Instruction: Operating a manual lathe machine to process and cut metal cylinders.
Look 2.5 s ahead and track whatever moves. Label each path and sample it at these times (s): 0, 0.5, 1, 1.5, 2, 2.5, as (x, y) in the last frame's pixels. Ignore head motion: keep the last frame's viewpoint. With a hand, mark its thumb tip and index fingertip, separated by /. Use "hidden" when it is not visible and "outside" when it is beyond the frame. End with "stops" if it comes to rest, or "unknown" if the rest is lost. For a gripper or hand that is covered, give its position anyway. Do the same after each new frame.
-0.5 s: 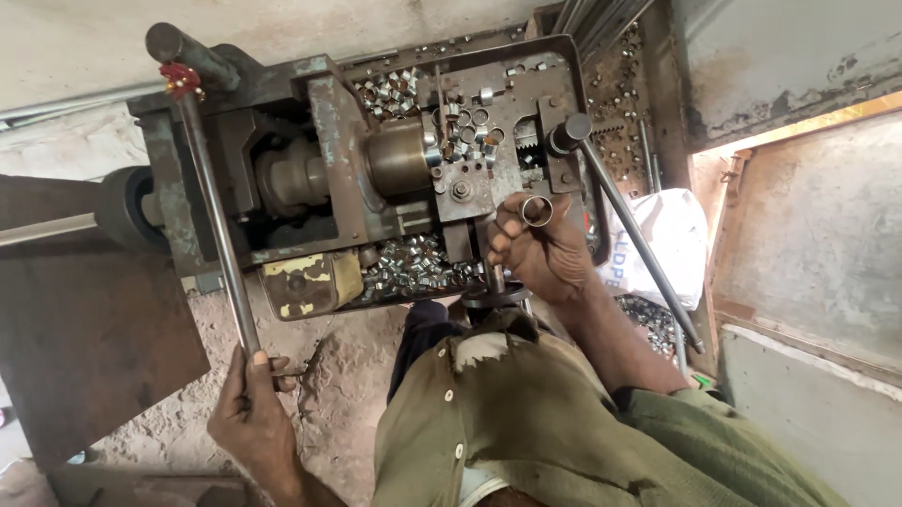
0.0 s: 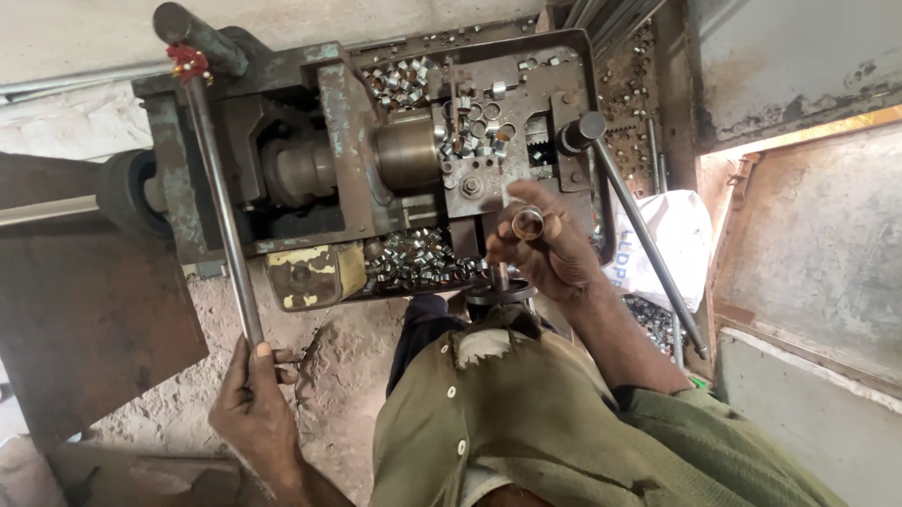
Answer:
short shiny metal ring: (527, 224) (518, 229) (527, 231) (531, 234) (487, 279) hidden
left hand: (262, 350)/(242, 334) (268, 351)/(247, 334) (266, 351)/(246, 334) (263, 349)/(245, 334) (453, 326)/(416, 288) (484, 318)/(492, 289)
right hand: (560, 217)/(517, 202) (539, 234)/(522, 237) (549, 238)/(536, 233) (550, 241)/(540, 234) (495, 293)/(496, 287) (491, 324)/(493, 312)

